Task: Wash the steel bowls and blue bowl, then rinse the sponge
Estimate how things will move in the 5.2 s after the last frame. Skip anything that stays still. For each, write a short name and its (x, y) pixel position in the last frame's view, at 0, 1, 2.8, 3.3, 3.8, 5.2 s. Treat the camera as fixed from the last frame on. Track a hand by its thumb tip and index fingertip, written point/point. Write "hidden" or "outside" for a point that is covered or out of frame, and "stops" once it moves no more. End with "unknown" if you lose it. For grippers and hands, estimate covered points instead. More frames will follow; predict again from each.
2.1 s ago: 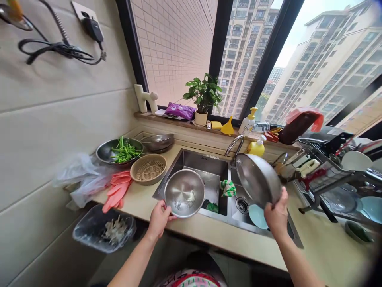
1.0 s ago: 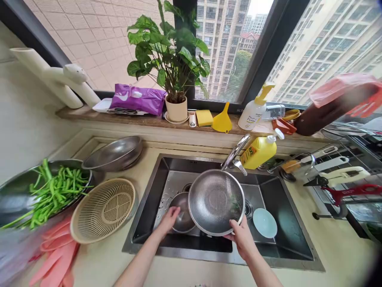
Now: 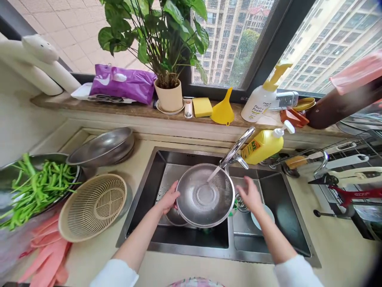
large perforated steel bowl: (205, 195) (206, 190) (200, 187) (188, 205) (197, 186) (204, 193)
green and white striped sponge cloth: (234, 206) hidden hidden (208, 197) hidden (232, 202)
left hand: (183, 193)/(181, 181) (200, 186)/(210, 170) (175, 201)/(177, 190) (199, 197)/(199, 195) (183, 175)/(187, 175) (103, 152)/(110, 155)
right hand: (238, 184)/(241, 174) (209, 181)/(206, 176) (226, 186)/(217, 186) (207, 201)/(204, 196) (219, 171)/(214, 169) (216, 206)/(222, 188)

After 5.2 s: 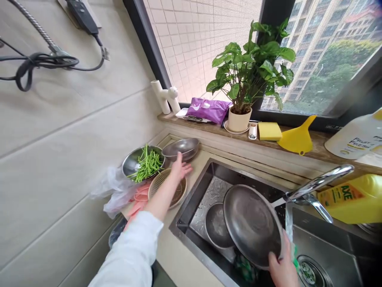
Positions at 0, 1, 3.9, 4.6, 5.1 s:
small steel bowl: (217, 226) hidden (254, 200) (242, 214) (203, 174)
large perforated steel bowl: (253, 225) (249, 228) (197, 195) (192, 197) hidden
wide perforated steel bowl: (181, 148) (248, 223) (192, 189) (210, 193) (178, 152)
left hand: (184, 153)/(185, 156) (228, 214)/(226, 215) (171, 198)/(171, 183) (157, 200)/(157, 186) (148, 157)/(148, 154)
right hand: (269, 249)/(280, 230) (281, 256)/(273, 243) (267, 219)/(271, 209) (242, 207)/(248, 199) unknown

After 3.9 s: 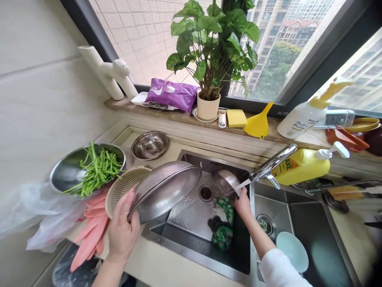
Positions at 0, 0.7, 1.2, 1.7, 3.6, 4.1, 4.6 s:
small steel bowl: (226, 183) (217, 199) (175, 170) (136, 142) hidden hidden hidden
large perforated steel bowl: (168, 195) (159, 204) hidden hidden hidden hidden hidden
wide perforated steel bowl: (164, 187) (157, 198) (122, 146) (130, 193) (140, 136) stops
light blue bowl: (292, 251) (292, 251) (292, 251) (292, 251) (292, 251) (280, 233) (267, 215)
left hand: (135, 207)/(131, 191) (111, 218)/(105, 202) (91, 161)/(92, 157) (94, 209)/(94, 198) (225, 191)/(228, 192) (246, 184)/(246, 184) (241, 201)/(241, 197)
right hand: (236, 197)/(239, 187) (216, 193)/(220, 183) unknown

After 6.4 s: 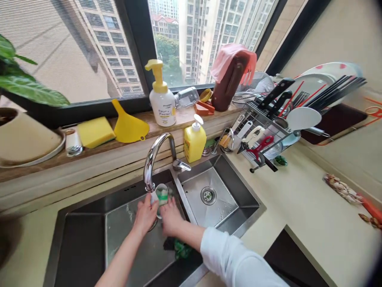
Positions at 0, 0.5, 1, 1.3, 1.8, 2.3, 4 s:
light blue bowl: (161, 197) (160, 204) (158, 202) (162, 205) (169, 201) (170, 204) hidden
green and white striped sponge cloth: (163, 196) (163, 204) (162, 208) (156, 216) hidden hidden (156, 229)
left hand: (156, 200)/(156, 193) (152, 200)/(148, 194) (158, 197)/(157, 191) (152, 199)/(153, 196) (157, 204)/(161, 198) (161, 202)/(163, 196) unknown
right hand: (160, 223)/(154, 211) (161, 223)/(158, 220) (161, 229)/(156, 222) (159, 206)/(153, 203) (158, 222)/(154, 219) (162, 213)/(161, 208) (156, 224)/(152, 229)

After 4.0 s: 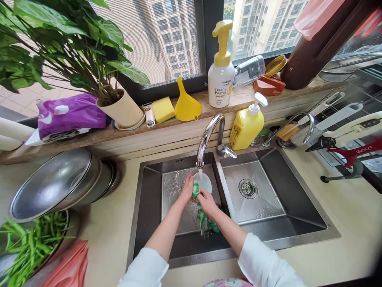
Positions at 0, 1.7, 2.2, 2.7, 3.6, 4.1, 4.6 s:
light blue bowl: hidden (196, 185) (196, 183) (196, 194) (197, 186) (201, 191) (207, 177)
green and white striped sponge cloth: (198, 199) (217, 194) (208, 198) (219, 209) (207, 187) (218, 200) (209, 205)
right hand: (198, 195)/(194, 198) (213, 190)/(213, 190) (195, 180)/(192, 177) (197, 175)/(198, 179) (206, 185)/(204, 180) (199, 175)/(197, 179) (208, 183)/(203, 183)

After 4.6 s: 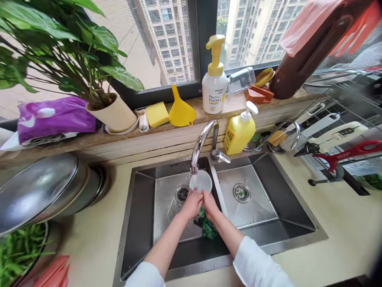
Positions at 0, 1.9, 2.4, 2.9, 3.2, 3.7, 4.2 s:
light blue bowl: (201, 183) outside hidden hidden hidden hidden hidden
green and white striped sponge cloth: (203, 211) hidden (207, 196) (207, 196) (207, 196) (203, 194) (199, 187)
dark green cloth: (209, 229) (209, 229) (209, 229) (209, 229) (210, 228) (199, 205) (196, 207)
right hand: (202, 188)/(197, 188) outside unknown

